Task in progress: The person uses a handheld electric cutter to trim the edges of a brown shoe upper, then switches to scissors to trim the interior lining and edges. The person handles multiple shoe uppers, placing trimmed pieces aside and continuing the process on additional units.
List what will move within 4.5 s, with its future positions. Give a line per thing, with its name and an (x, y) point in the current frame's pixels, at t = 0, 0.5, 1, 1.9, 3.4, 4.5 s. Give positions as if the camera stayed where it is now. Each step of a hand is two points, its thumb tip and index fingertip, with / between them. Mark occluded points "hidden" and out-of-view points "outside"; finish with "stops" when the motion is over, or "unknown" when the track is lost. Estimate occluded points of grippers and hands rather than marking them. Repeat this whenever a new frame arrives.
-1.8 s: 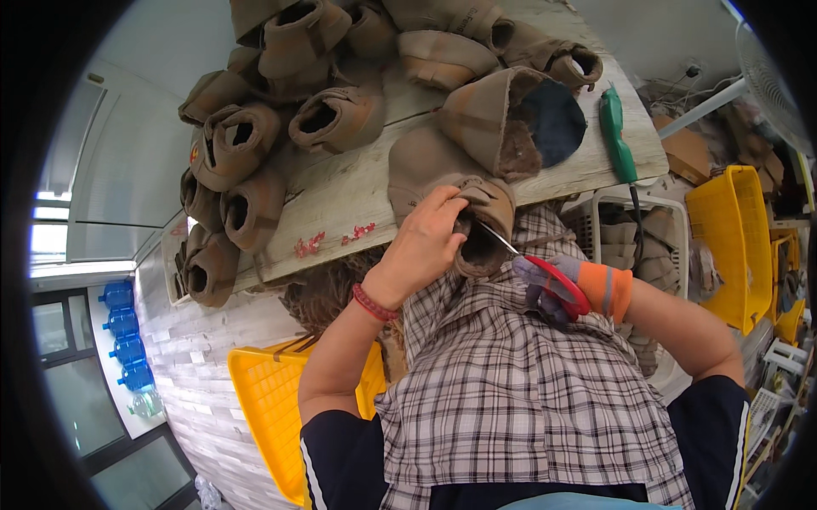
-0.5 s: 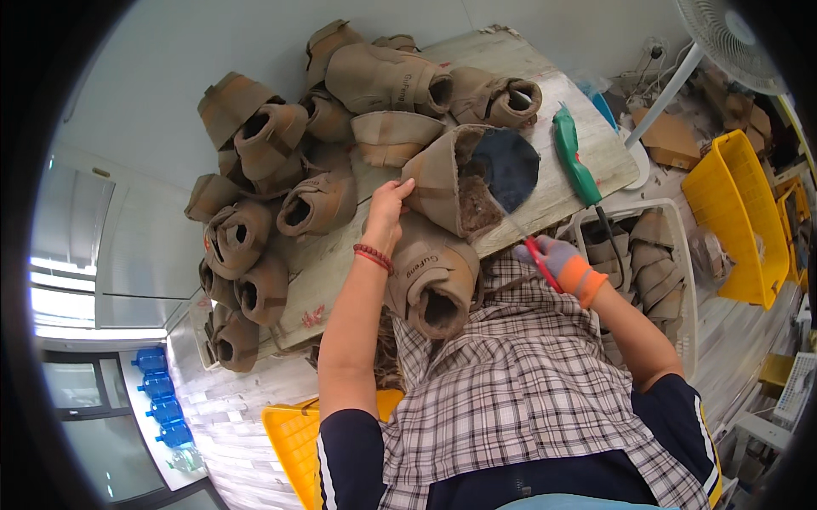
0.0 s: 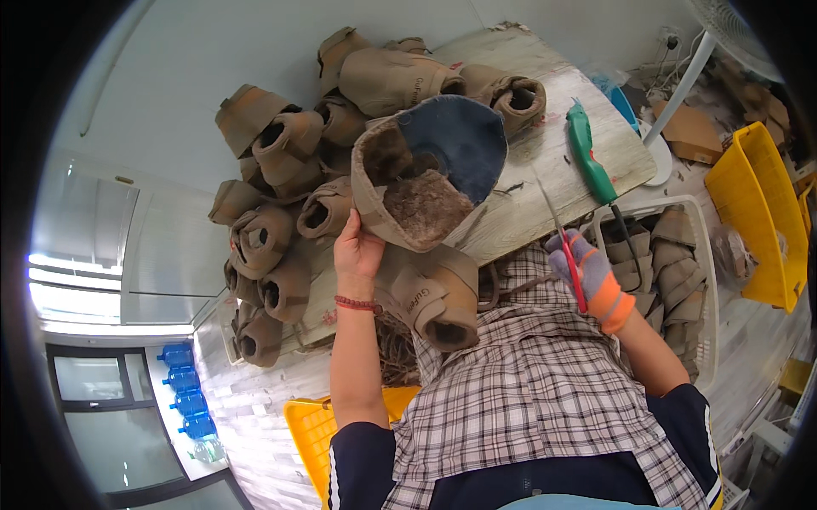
red-handled scissors: (567, 252) (493, 186) (454, 250) (451, 209) (626, 217) (622, 208)
brown shoe upper: (437, 296) (437, 296) (437, 296) (437, 296) (548, 237) (532, 237)
brown shoe upper: (421, 172) (429, 204) (431, 249) (438, 254) (427, 291) (435, 213)
left hand: (354, 210)/(365, 193) (360, 247)/(374, 228) (366, 284)/(378, 263) (366, 275)/(382, 257) (393, 331)/(394, 303) (510, 268)/(490, 224)
right hand: (554, 248)/(553, 245) (518, 204)/(526, 170) (487, 242)/(483, 230) (474, 190)/(471, 181) (600, 237)/(576, 197) (595, 227)/(579, 206)

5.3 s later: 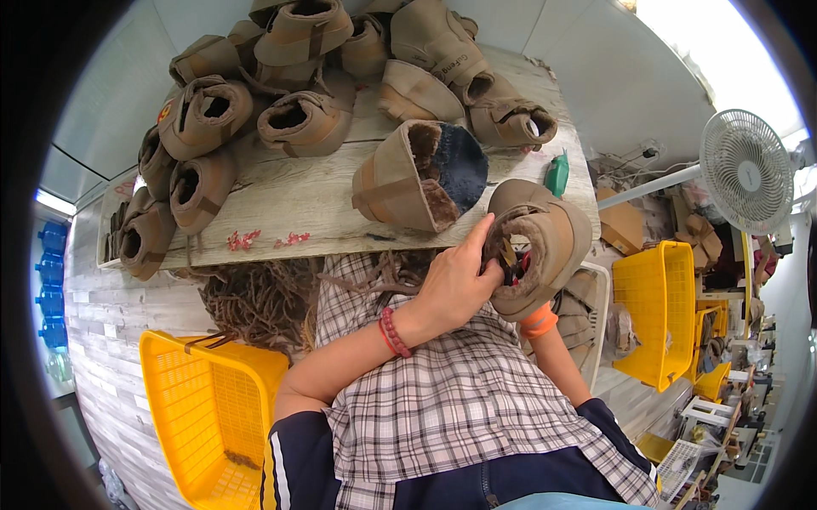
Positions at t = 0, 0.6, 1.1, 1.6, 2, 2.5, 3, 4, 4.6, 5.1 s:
red-handled scissors: hidden hidden (583, 258) (496, 164) (510, 180) (536, 200) (360, 251) (332, 211) (331, 207) (527, 247)
brown shoe upper: (539, 246) (540, 250) (540, 247) (501, 181) (487, 187) (500, 190) stops
brown shoe upper: (306, 121) (306, 121) (306, 121) (306, 121) (306, 121) (287, 161) (300, 241) (309, 252) (307, 255) (467, 230)
left hand: (493, 265)/(485, 219) (493, 267)/(488, 219) (411, 223)/(412, 208) (390, 177)/(401, 174) (297, 148)/(287, 135) (224, 198)/(225, 181) (228, 282)/(244, 259) (234, 282)/(249, 259) (232, 283)/(247, 260) (326, 279)/(334, 233)
right hand: (497, 270)/(511, 234) (524, 276)/(528, 247) (533, 256)/(544, 228) (464, 174)/(464, 164) (501, 184)/(493, 180) (520, 203)/(521, 192) (389, 266)/(395, 233) (364, 210)/(357, 177) (362, 206)/(361, 182) (442, 293)/(463, 211)

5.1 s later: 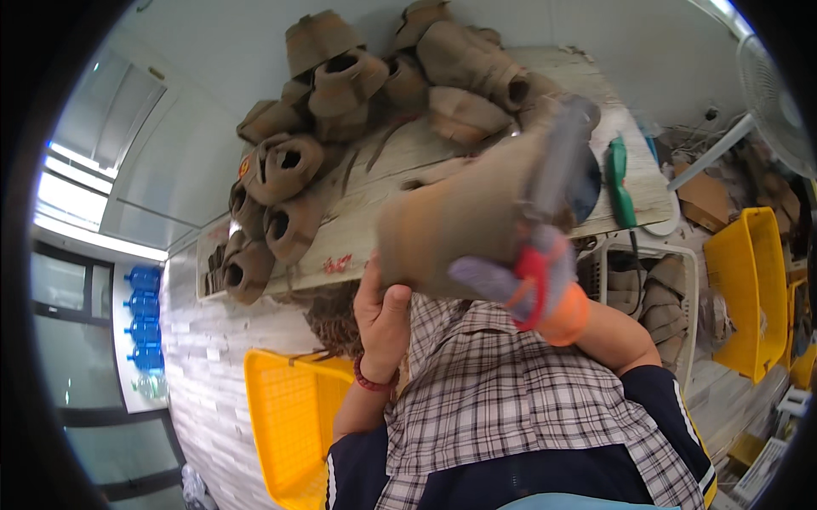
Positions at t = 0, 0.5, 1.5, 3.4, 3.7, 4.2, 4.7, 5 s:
red-handled scissors: (539, 229) (588, 154) (591, 201) (445, 308) (454, 275) (438, 273) (462, 244) (511, 235)
brown shoe upper: (530, 187) (538, 188) (508, 176) stops
brown shoe upper: (431, 176) (496, 186) (468, 172) stops
brown shoe upper: (472, 223) (568, 189) (544, 179) stops
brown shoe upper: (283, 167) (283, 167) (249, 189) (417, 310) (417, 310) (423, 310) (413, 302) (490, 241)
left hand: (390, 279)/(396, 244) (468, 173)/(482, 168) (204, 212)/(214, 197) (393, 339)/(393, 325) (378, 333)/(385, 327) (379, 330)/(383, 323) (362, 327)/(373, 313) (436, 267)/(434, 228)
right hand: (469, 277)/(478, 209) (568, 167)/(570, 155) (576, 205)/(574, 188) (481, 308)/(479, 298) (476, 272)/(471, 254) (460, 269)/(456, 251) (469, 270)/(472, 239) (469, 292)/(483, 223)

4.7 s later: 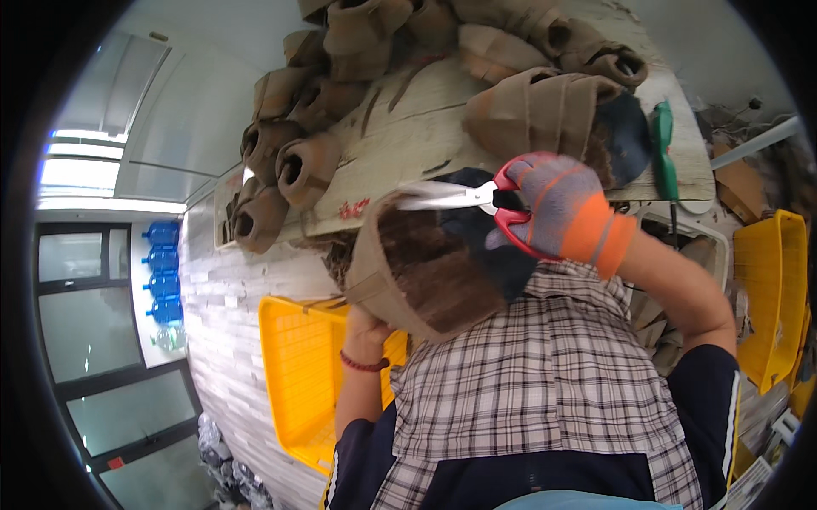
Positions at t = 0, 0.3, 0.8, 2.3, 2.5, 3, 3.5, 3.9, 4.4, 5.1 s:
red-handled scissors: (485, 196) (545, 192) (627, 101) (444, 204) (436, 207) (477, 178) (452, 170) (484, 172) (505, 232) (631, 131)
brown shoe upper: (546, 115) (546, 115) (543, 122) (514, 100) (514, 100) (514, 100) (514, 100) (514, 100) (514, 100) (512, 114)
brown shoe upper: (495, 115) (495, 115) (501, 118) (469, 106) (469, 106) (469, 106) (469, 106) (469, 106) (469, 106) (470, 119)
brown shoe upper: (590, 125) (590, 125) (570, 127) (544, 104) (544, 104) (544, 104) (544, 104) (544, 104) (544, 104) (543, 119)
brown shoe upper: (428, 258) (524, 202) (607, 133) (591, 119) (591, 119) (591, 119) (591, 119) (591, 119) (591, 119) (572, 123)
brown shoe upper: (308, 170) (308, 170) (308, 170) (414, 213) (412, 217) (422, 215) (432, 213) (433, 216) (439, 242) (614, 143)
left hand: (373, 282)/(385, 266) (452, 223)/(453, 177) (469, 106)/(486, 106) (346, 241)/(361, 215) (345, 241)/(361, 220) (344, 243)/(362, 223) (353, 234)/(371, 218) (355, 237)/(367, 218) (411, 310)/(404, 265) (435, 119)/(446, 113)
right hand: (491, 228)/(497, 192) (489, 260)/(512, 175) (595, 111)/(604, 104) (473, 212)/(479, 191) (474, 212)/(472, 201) (498, 190)/(506, 161) (483, 170)/(486, 162) (502, 187)/(509, 156) (456, 268)/(469, 236) (611, 130)/(623, 111)

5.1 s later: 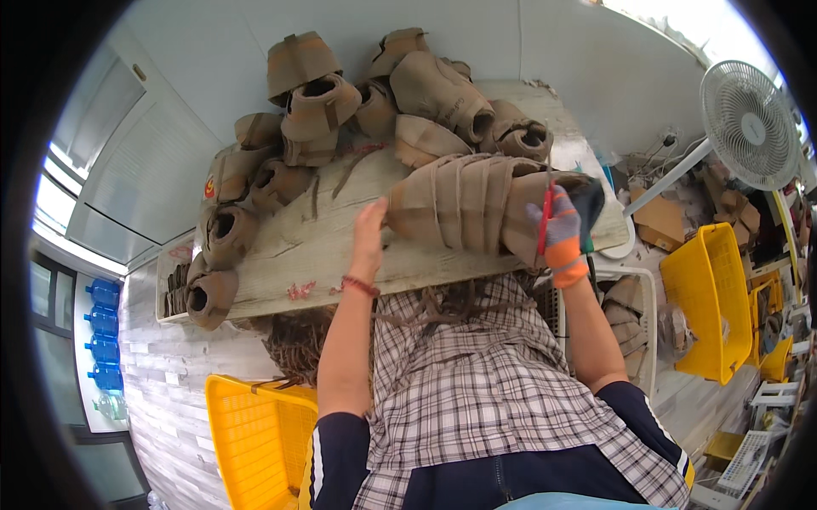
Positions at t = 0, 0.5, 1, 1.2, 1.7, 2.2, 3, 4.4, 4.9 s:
red-handled scissors: (548, 204) (524, 217) (559, 232) (543, 240) (421, 308) (391, 325) (394, 295) (579, 220) (525, 178)
brown shoe upper: (448, 201) (419, 212) (412, 204) stops
brown shoe upper: (412, 207) (387, 220) (378, 214) stops
brown shoe upper: (474, 204) (442, 211) (438, 201) stops
brown shoe upper: (498, 205) (467, 209) (468, 202) (468, 202) (468, 202) (468, 202) (468, 202) (465, 204) (460, 202)
brown shoe upper: (534, 217) (499, 207) (510, 204) (510, 204) (510, 204) (510, 204) (510, 204) (502, 205) (480, 199)
brown shoe upper: (212, 295) (212, 295) (217, 305) (213, 346) (362, 329) (363, 328) (362, 326) (569, 234) (503, 198)
left hand: (381, 206)/(390, 201) (356, 222)/(357, 217) (186, 320)/(183, 308) (183, 361)/(186, 348) (323, 364)/(334, 348) (336, 360)/(342, 342) (333, 359)/(344, 346) (359, 224)/(363, 216) (350, 206)/(366, 205)
right hand: (531, 206)/(540, 188) (517, 203)/(509, 199) (554, 225)/(540, 217) (533, 243)/(526, 228) (444, 314)/(440, 290) (422, 336)/(425, 321) (424, 301)/(425, 278) (544, 223)/(552, 209) (504, 186)/(496, 177)

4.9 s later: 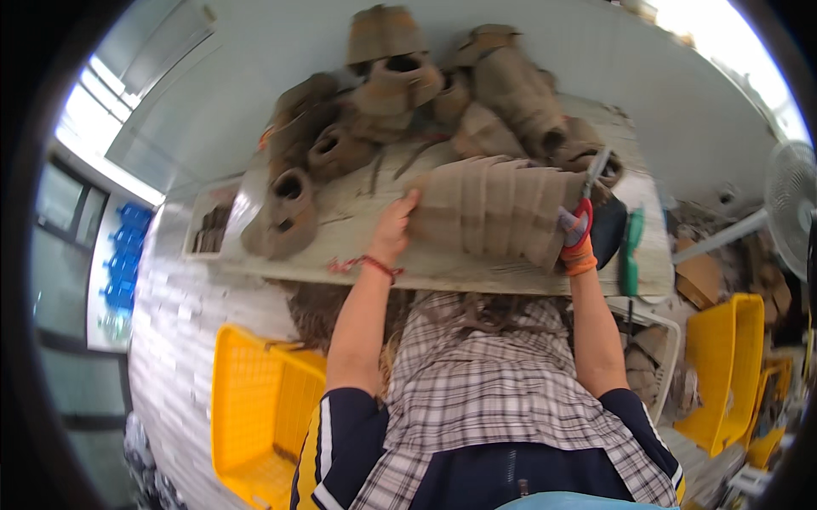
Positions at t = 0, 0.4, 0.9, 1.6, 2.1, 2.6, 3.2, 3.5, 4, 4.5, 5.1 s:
red-handled scissors: (586, 204) (593, 237) (560, 289) (438, 305) (455, 300) (577, 295) (615, 259) (602, 219) (567, 224) (599, 256) (407, 257)
brown shoe upper: (472, 208) (462, 204) (462, 204) (462, 204) (462, 204) (457, 199) (453, 195) (462, 193) (399, 219) (401, 218) hidden
brown shoe upper: (438, 209) (425, 202) (425, 202) (425, 202) (425, 202) (425, 202) (423, 196) (429, 194) (367, 224) (367, 225) hidden
brown shoe upper: (498, 210) (488, 208) (488, 208) (488, 208) (488, 208) (483, 201) (480, 196) (486, 196) (425, 218) (427, 215) hidden
brown shoe upper: (522, 214) (517, 215) (517, 215) (517, 215) (517, 215) (513, 209) (509, 204) (514, 199) (451, 210) (452, 199) (452, 199)
brown shoe upper: (543, 217) (545, 224) (545, 224) (545, 224) (545, 224) (538, 219) (533, 215) (538, 205) (487, 210) (486, 203) (486, 203)
brown shoe upper: (568, 222) (577, 235) (577, 235) (577, 235) (577, 235) (565, 229) (557, 225) (558, 213) (520, 215) stops
brown shoe upper: (283, 214) (279, 216) (346, 281) (410, 305) (409, 307) (493, 298) (608, 250) (587, 226) (555, 217) (562, 224) (562, 224)
brown shoe upper: (341, 150) (341, 150) (341, 150) (341, 150) (341, 150) (341, 150) (341, 150) (341, 150) (341, 150) (295, 163) (362, 249)
left hand: (411, 193)/(426, 195) (303, 211)/(287, 201) (271, 312)/(282, 286) (344, 324)/(360, 304) (340, 326)/(355, 305) (445, 377)/(445, 349) (402, 186)/(404, 182) (409, 183)/(423, 179) (339, 214)/(332, 204) (265, 168)/(264, 160) (282, 287)/(290, 268)
right hand: (565, 207)/(558, 196) (594, 238)/(579, 235) (547, 310)/(551, 282) (465, 320)/(469, 299) (475, 316)/(483, 288) (540, 328)/(516, 283) (589, 254)/(603, 241) (573, 229)/(581, 205) (551, 222)/(546, 215) (602, 253)/(583, 246) (435, 269)/(438, 240)

